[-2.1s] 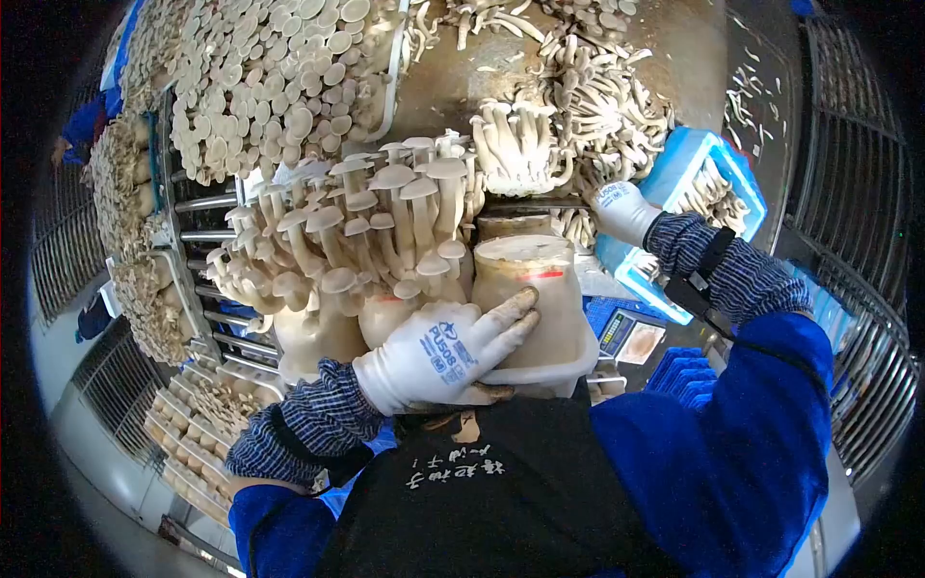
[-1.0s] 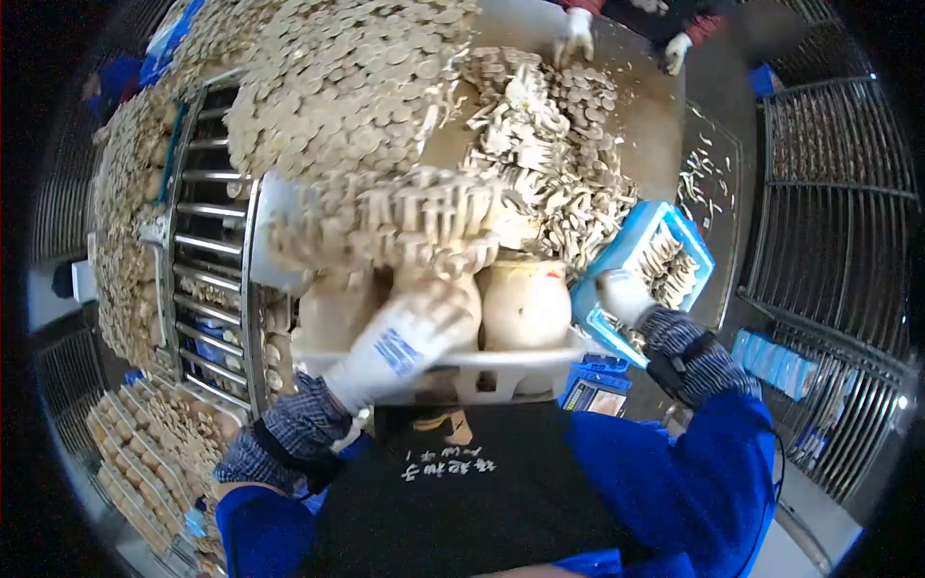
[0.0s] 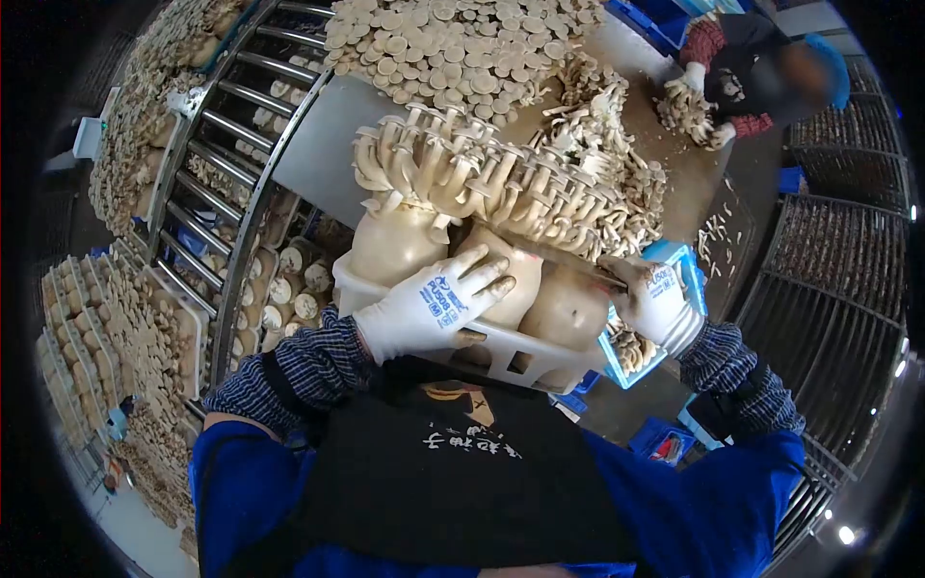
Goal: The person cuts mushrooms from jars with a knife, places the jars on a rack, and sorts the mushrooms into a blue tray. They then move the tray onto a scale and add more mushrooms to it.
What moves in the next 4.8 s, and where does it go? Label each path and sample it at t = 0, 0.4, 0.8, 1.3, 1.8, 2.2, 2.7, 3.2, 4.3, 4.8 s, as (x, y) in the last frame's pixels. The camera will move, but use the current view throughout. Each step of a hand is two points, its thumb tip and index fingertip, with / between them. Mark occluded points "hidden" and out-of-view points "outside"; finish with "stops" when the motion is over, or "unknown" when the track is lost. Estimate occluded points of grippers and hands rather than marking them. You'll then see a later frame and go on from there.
cleaver with wooden handle: (556, 256) (542, 254) (516, 245) (525, 233) (514, 227) (518, 221) (514, 223) (501, 223) (512, 225) (607, 268)
white crate of nine mushroom jars: (484, 282) (482, 284) (482, 287) (481, 298) (474, 291) (494, 278) (491, 280) (483, 264) (481, 298) (535, 321)
mushroom cluster: (546, 207) (543, 210) (538, 196) (556, 177) (596, 174) (596, 174) (596, 174) (596, 174) hidden hidden
mushroom cluster: hidden hidden hidden hidden (509, 190) (549, 162) (539, 132) (539, 132) (539, 132) hidden
mushroom cluster: (416, 171) (419, 182) (419, 182) (419, 182) (419, 182) (419, 182) (419, 182) (419, 182) (433, 178) (538, 203)
left hand: (474, 337)/(510, 279) (461, 330)/(509, 280) (458, 352)/(506, 297) (461, 350)/(504, 301) (457, 356)/(506, 301) (470, 354)/(506, 303) (461, 355)/(506, 303) (475, 324)/(501, 295) (353, 264)/(367, 246) (447, 259)/(452, 235)
right hand: (619, 291)/(606, 257) (603, 283)/(600, 271) (558, 258)/(553, 248) (571, 264)/(574, 254) (558, 253)/(562, 246) (554, 235)/(557, 234) (558, 247)/(562, 246) (538, 240)/(539, 236) (553, 254)/(557, 248) (618, 292)/(618, 284)

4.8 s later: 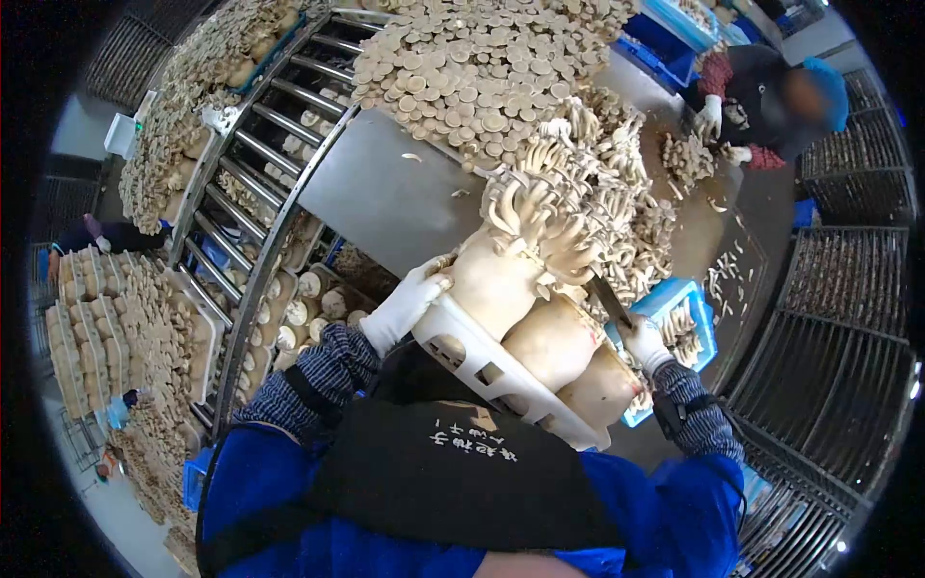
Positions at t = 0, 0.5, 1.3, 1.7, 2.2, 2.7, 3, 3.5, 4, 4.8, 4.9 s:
cleaver with wooden handle: (610, 301) (564, 277) (562, 255) (548, 249) (539, 234) (515, 230) (521, 231) (511, 233) (514, 243) (531, 238) (528, 201)
white crate of nine mushroom jars: (532, 344) (538, 337) (538, 328) (533, 327) (530, 320) (523, 317) (527, 310) (530, 323) (522, 325) (514, 346) (513, 347)
mushroom cluster: (538, 231) (532, 214) (540, 202) (570, 211) (566, 144) hidden hidden hidden hidden hidden hidden
mushroom cluster: hidden hidden hidden (483, 182) (532, 183) (535, 158) (549, 157) (549, 157) (549, 157) hidden hidden
left hand: (450, 280)/(458, 260) (457, 301)/(478, 266) (471, 308)/(489, 266) (481, 307)/(502, 269) (476, 304)/(501, 270) (481, 306)/(500, 270) (477, 308)/(500, 270) (469, 311)/(495, 274) (472, 310)/(496, 279) (392, 373)/(380, 325) (391, 389)/(387, 345)
right hand: (621, 324)/(622, 317) (610, 332)/(602, 306) (604, 301)/(601, 296) (582, 282)/(584, 275) (582, 259)/(583, 255) (549, 253)/(553, 252) (553, 248)/(554, 246) (553, 256)/(556, 253) (537, 257)/(535, 252) (564, 256)/(557, 241) (565, 246)/(559, 225)

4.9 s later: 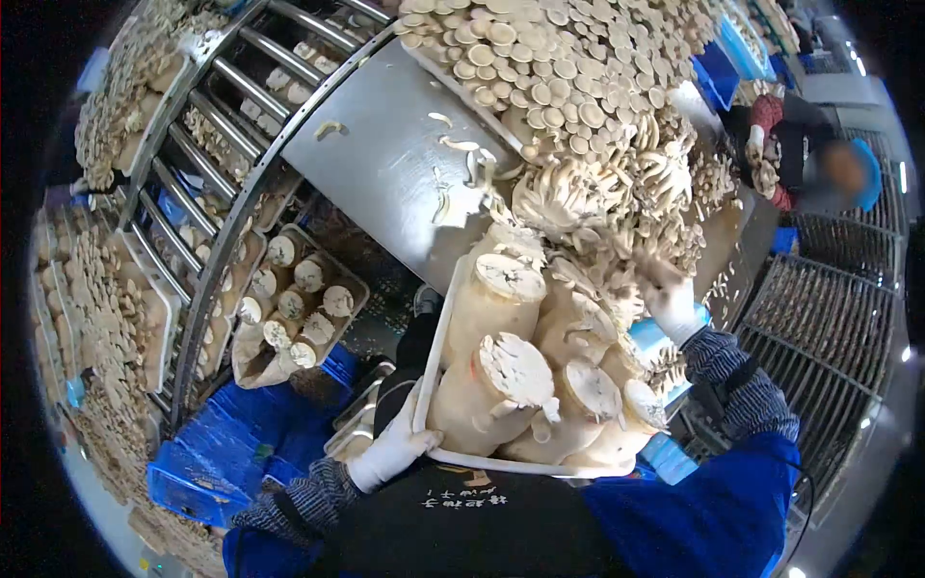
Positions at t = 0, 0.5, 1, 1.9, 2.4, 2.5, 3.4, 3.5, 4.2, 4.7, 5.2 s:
cleaver with wooden handle: (601, 209) (625, 53) (626, 72) stops
white crate of nine mushroom jars: (543, 364) (539, 344) (493, 327) (520, 336) (515, 330) stops
handful of mushroom scraps: hidden hidden hidden hidden hidden (509, 289) (400, 311) (352, 294) hidden hidden hidden
left hand: (437, 437)/(422, 375) (423, 424)/(414, 371) (422, 342)/(439, 345) (509, 212)/(507, 198) (532, 308)/(521, 280) (512, 300)/(506, 282) (403, 302)/(401, 297) (350, 290)/(334, 287) (470, 415)/(473, 409) (480, 432)/(491, 425) (451, 329)/(458, 322)
right hand: (640, 278)/(638, 253) (635, 83)/(656, 67) (670, 266)/(684, 244) (635, 317)/(655, 302) (645, 314)/(653, 300) (617, 351)/(612, 347) (411, 330)/(401, 312) (365, 296)/(355, 286) (518, 386)/(510, 375) (507, 439)/(499, 437) (589, 408)/(608, 386)

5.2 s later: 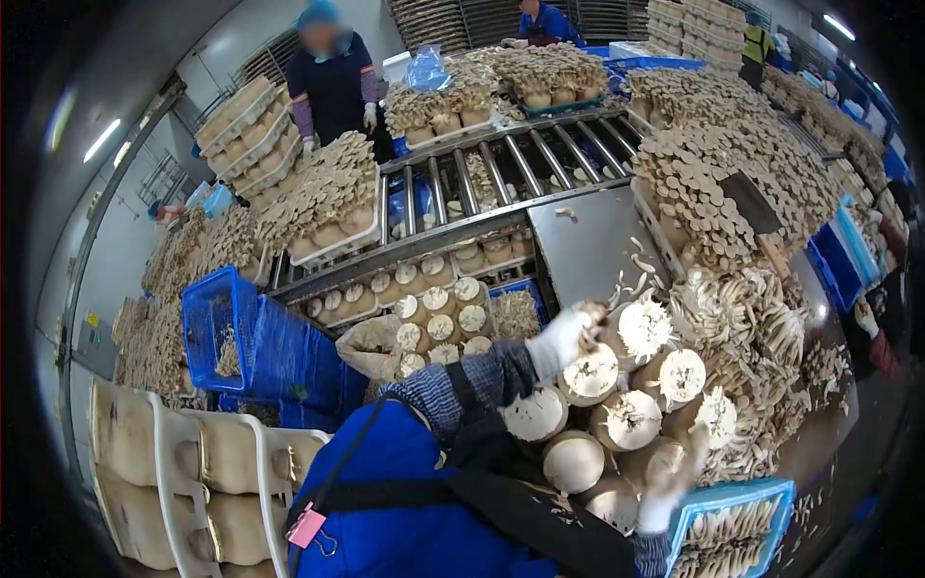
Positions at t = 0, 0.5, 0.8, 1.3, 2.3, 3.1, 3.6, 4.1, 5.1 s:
white crate of nine mushroom jars: (622, 416) (625, 420) (627, 417) (597, 411) (472, 339) (452, 308) stops
left hand: (595, 309)/(602, 310) (571, 340)/(568, 350) (574, 334)/(576, 345) (537, 326)/(542, 339) (403, 348)/(409, 347) (376, 357)/(375, 361) (549, 358)/(548, 361) (529, 313)/(516, 305) (684, 445)/(683, 446)
right hand: (669, 456)/(698, 434) (662, 506)/(662, 504) (649, 501)/(657, 499) (666, 472)/(662, 457) (547, 316)/(543, 321) (513, 335)/(512, 335) (586, 415)/(585, 416) (633, 442)/(643, 444) (685, 450)/(684, 452)

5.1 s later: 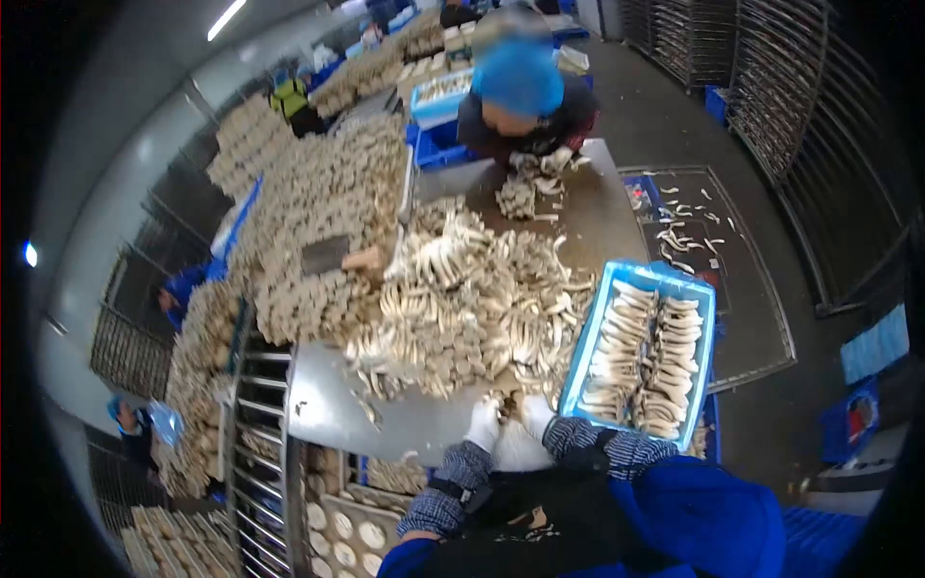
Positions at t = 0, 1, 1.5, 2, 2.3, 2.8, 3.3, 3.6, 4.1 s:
bunch of long-stemmed mushrooms: hidden (518, 344) (507, 336) (501, 338) (507, 333) (476, 318) (472, 318) (473, 321) (465, 326)
left hand: (501, 402)/(504, 401) (508, 393)/(508, 397) (516, 374)/(517, 365) (506, 351)/(503, 328) (512, 353)/(512, 329) (485, 338)/(491, 328) (487, 334)/(488, 326) (490, 338)/(485, 325) (482, 344)/(479, 325)
right hand: (506, 403)/(510, 401) (521, 384)/(530, 366) (508, 346)/(520, 330) (525, 357)/(531, 342) (525, 356)/(531, 335) (510, 336)/(523, 316) (507, 338)/(509, 322) (503, 342)/(507, 329) (530, 322)/(522, 318)

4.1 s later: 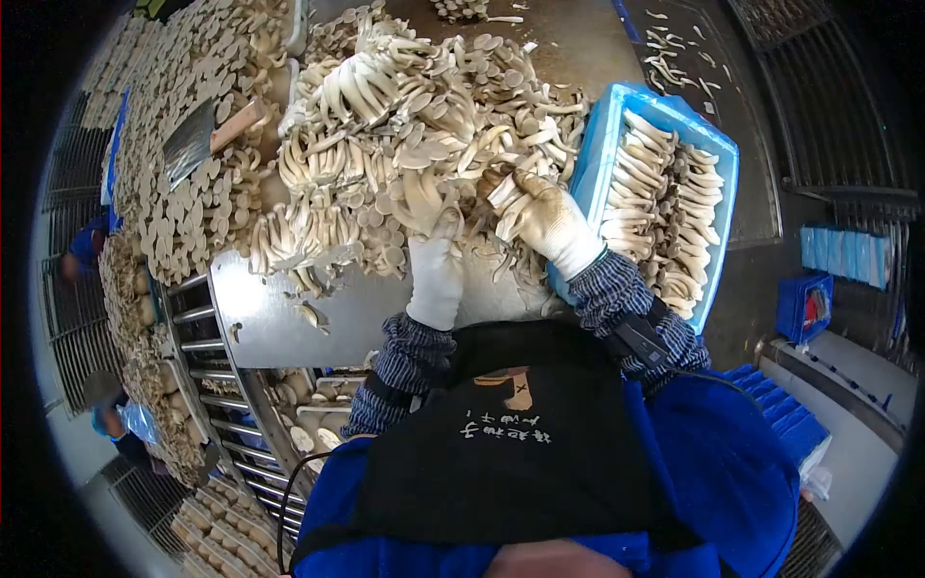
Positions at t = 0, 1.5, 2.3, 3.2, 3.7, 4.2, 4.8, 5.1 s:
bunch of long-stemmed mushrooms: (422, 195) (460, 161) (454, 180) (475, 161) (460, 154) (506, 204) (565, 196) (560, 192)
left hand: (452, 216)/(440, 183) (481, 176)/(464, 153) (478, 214)/(479, 188) (484, 205)/(463, 154) (462, 184)/(454, 163) (466, 198)/(476, 156) (538, 205)/(548, 202) (504, 198)/(506, 177)
right hand: (522, 170)/(508, 165) (494, 174)/(491, 145) (494, 163)/(475, 155) (488, 178)/(487, 154) (506, 177)/(502, 159) (539, 192)/(526, 169) (554, 207)/(557, 178) (547, 201)/(556, 167)

